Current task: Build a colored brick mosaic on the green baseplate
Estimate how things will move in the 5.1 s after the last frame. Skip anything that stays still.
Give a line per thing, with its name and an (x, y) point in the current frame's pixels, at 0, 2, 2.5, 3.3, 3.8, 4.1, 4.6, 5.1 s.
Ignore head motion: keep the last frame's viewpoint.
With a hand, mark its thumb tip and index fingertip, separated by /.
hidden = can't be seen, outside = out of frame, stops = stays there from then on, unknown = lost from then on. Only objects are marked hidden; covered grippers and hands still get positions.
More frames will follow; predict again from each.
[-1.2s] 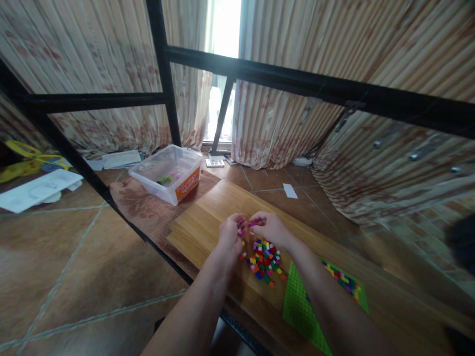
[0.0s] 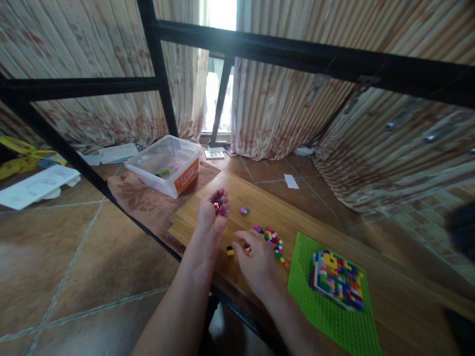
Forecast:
handful of small colored bricks: (219, 206) (254, 219) (263, 223) (265, 227) (263, 226) (259, 215) (225, 207) (229, 211)
left hand: (224, 194)/(224, 192) (258, 205)/(262, 207) (267, 204)/(269, 213) (274, 209)/(272, 215) (268, 208)/(270, 211) (260, 210)/(266, 210) (221, 191)/(228, 193) (229, 199)/(230, 198)
right hand: (239, 240)/(233, 237) (262, 226)/(258, 221) (277, 217)/(272, 217) (272, 216)/(270, 213) (277, 217)/(275, 215) (255, 227)/(248, 220) (257, 218)/(255, 212) (253, 211)/(250, 217)

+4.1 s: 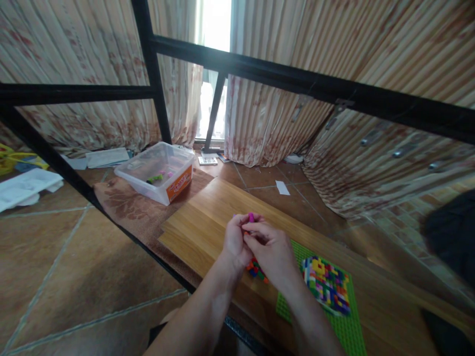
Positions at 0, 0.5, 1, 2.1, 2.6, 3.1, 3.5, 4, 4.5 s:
handful of small colored bricks: (250, 222) (217, 214) (221, 218) (234, 222) (215, 217) (230, 221) hidden hidden hidden
light purple brick: (236, 217) (236, 217) (236, 217) (236, 217) (236, 217) (250, 216) (313, 244) (370, 279) (350, 251)
left hand: (252, 218)/(258, 217) (214, 198)/(220, 201) (221, 207)/(222, 206) (237, 211)/(237, 211) (212, 202)/(212, 206) (233, 198)/(236, 210) (317, 236)/(309, 256) (375, 274)/(361, 284) (359, 253)/(339, 257)
right hand: (247, 234)/(239, 227) (249, 225)/(247, 219) (245, 218)/(242, 224) (238, 216)/(233, 216) (239, 220)/(240, 209) (250, 218)/(247, 218) (312, 247)/(307, 240) (374, 279)/(362, 277) (399, 296)/(387, 294)

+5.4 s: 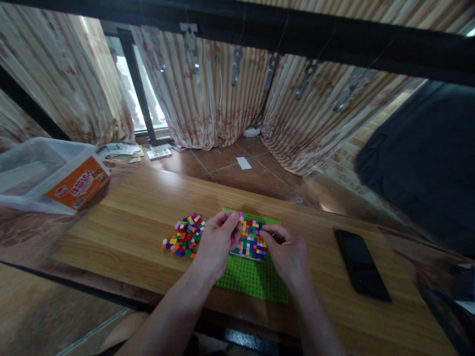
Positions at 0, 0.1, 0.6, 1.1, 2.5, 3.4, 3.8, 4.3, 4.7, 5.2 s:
light purple brick: (240, 218) (240, 217) (240, 217) (243, 221) (259, 228) hidden hidden hidden hidden hidden
left hand: (245, 213)/(239, 225) (245, 212)/(240, 225) (245, 213)/(240, 227) (247, 216)/(241, 227) (261, 227)/(259, 234) (253, 217)/(246, 230) (253, 218)/(247, 229) (252, 218)/(247, 229) (255, 219)/(249, 231) (260, 224)/(255, 233)

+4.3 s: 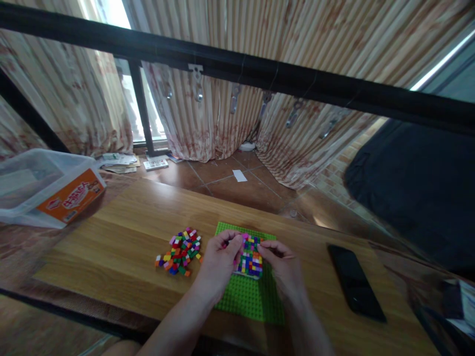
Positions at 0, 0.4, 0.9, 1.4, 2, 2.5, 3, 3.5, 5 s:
magenta brick: (245, 236) (248, 238) (253, 242) (260, 251) (277, 246) hidden hidden hidden hidden
left hand: (248, 234)/(244, 246) (251, 236)/(246, 247) (256, 240)/(251, 249) (263, 249)/(258, 261) (254, 241)/(249, 250) (252, 239)/(247, 247) (250, 239)/(247, 247) stops
right hand: (257, 246)/(260, 246) (258, 245)/(263, 246) (266, 243)/(260, 249) (263, 253)/(257, 255) (275, 246)/(271, 248) (261, 245)/(259, 244) (260, 245)/(261, 242) (261, 241)/(259, 243) (267, 247)/(264, 247)

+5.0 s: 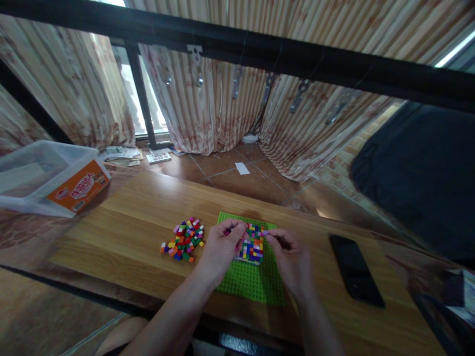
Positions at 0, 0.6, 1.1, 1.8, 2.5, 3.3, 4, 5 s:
handful of small colored bricks: (235, 238) (233, 238) (231, 237) (233, 240) (236, 244) (244, 246) (250, 248) (253, 249)
left hand: (249, 224)/(248, 233) (248, 222)/(246, 231) (247, 221)/(246, 230) (240, 219)/(244, 227) (239, 220)/(246, 227) (258, 246)/(262, 256) (259, 252)/(268, 252) (262, 254)/(271, 255)
right hand: (268, 235)/(265, 236) (260, 236)/(257, 238) (266, 229)/(264, 228) (257, 230)/(258, 228) (239, 254)/(234, 249) (267, 240)/(266, 240) (261, 243)/(262, 244) (262, 236)/(262, 238)

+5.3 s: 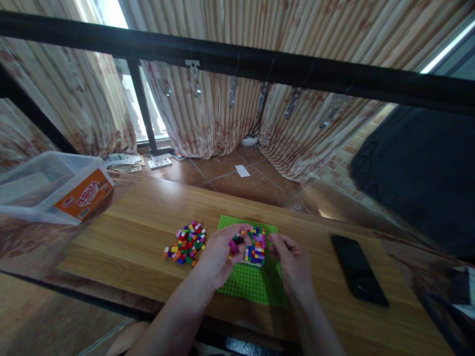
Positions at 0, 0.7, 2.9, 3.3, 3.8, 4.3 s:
handful of small colored bricks: (235, 244) (243, 251) (232, 242) (240, 245) (242, 249) (222, 238)
left hand: (244, 227)/(252, 229) (244, 228)/(260, 231) (232, 220)/(244, 225) (235, 219)/(254, 226) (239, 222)/(255, 231) (223, 219)/(233, 220)
right hand: (271, 235)/(268, 240) (252, 251)/(245, 243) (279, 233)/(274, 233) (259, 249)/(254, 238) (258, 246)/(252, 241) (264, 246)/(262, 245)

